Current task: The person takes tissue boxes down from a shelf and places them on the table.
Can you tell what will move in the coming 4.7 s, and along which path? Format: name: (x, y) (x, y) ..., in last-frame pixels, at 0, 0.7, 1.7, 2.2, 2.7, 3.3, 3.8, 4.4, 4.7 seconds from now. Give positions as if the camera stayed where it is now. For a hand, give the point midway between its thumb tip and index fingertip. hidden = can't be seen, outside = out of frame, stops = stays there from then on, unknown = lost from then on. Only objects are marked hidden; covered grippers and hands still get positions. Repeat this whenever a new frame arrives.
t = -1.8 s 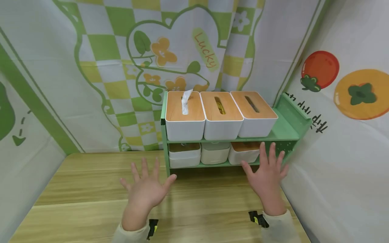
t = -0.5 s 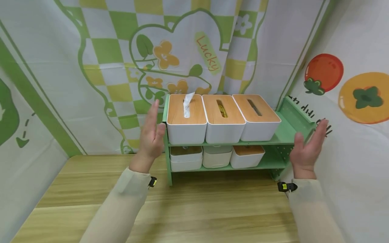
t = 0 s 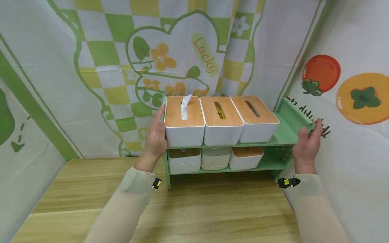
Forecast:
green two-tier shelf: (236, 146) (236, 146) (235, 146) (235, 146) (232, 146) (230, 147) (225, 147) (219, 147) (215, 147)
left hand: (159, 113) (160, 115) (158, 116) (157, 115) (155, 114) (152, 114) (146, 114) (139, 114) (135, 113)
right hand: (304, 123) (305, 121) (304, 123) (304, 123) (303, 124) (301, 124) (295, 124) (289, 124) (286, 124)

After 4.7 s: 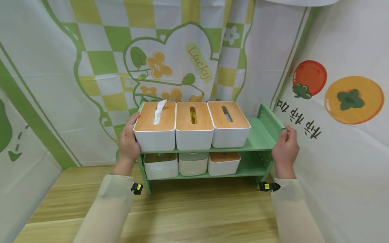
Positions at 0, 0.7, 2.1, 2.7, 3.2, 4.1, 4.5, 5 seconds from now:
green two-tier shelf: (210, 150) (202, 151) (177, 151) stops
left hand: (132, 118) (122, 118) (93, 120) stops
right hand: (278, 127) (269, 126) (246, 127) (246, 123) (244, 123) (244, 123) (244, 122) (227, 123)

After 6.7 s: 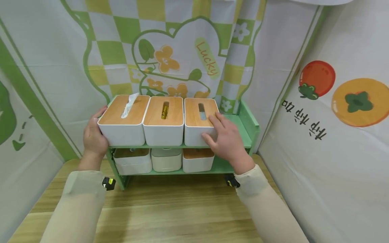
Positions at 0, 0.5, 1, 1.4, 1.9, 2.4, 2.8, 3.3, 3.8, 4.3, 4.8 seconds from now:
white tissue box with wooden lid and gray slot: (202, 122) (204, 124) (204, 126) (205, 126) (205, 127) (205, 129) (205, 129) (206, 131) stops
right hand: (201, 125) (204, 127) (208, 128) (207, 129) (209, 130) (210, 131) (209, 133) (210, 135) (211, 136) (227, 134) (217, 141)

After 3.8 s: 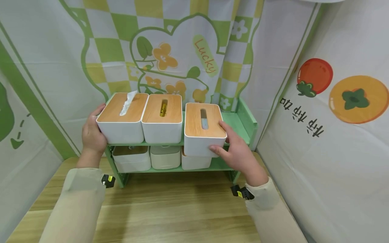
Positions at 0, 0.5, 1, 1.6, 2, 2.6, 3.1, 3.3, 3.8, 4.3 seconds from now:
white tissue box with wooden lid and gray slot: (204, 130) (205, 130) (205, 130) (206, 131) (206, 131) (208, 132) (208, 134) (209, 134) (210, 141) (213, 148)
right hand: (210, 134) (225, 131) (216, 138) (214, 136) (215, 134) (215, 131) (215, 133) (216, 133) (218, 141) (221, 151)

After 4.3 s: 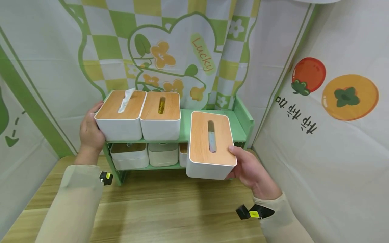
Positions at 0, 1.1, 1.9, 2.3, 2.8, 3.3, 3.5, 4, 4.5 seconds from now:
white tissue box with wooden lid and gray slot: (211, 145) (206, 159) (206, 164) (208, 166) (208, 170) (207, 175) (207, 177) (207, 180) (206, 183)
right hand: (218, 148) (213, 159) (214, 162) (215, 164) (216, 167) (214, 172) (214, 175) (214, 179) (213, 180)

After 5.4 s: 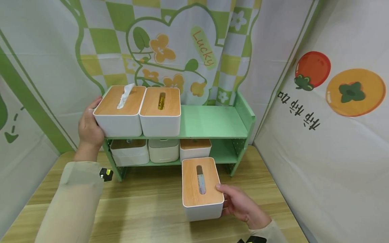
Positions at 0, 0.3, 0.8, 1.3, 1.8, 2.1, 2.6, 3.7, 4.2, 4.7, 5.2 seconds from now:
white tissue box with wooden lid and gray slot: (202, 188) (200, 190) (201, 192) (202, 192) (204, 191) (204, 191) (208, 192) (207, 192) (213, 192) (223, 193) (231, 194)
right hand: (209, 186) (207, 188) (205, 191) (207, 192) (209, 192) (209, 192) (214, 189) (191, 195) (194, 200) (203, 198) (213, 200)

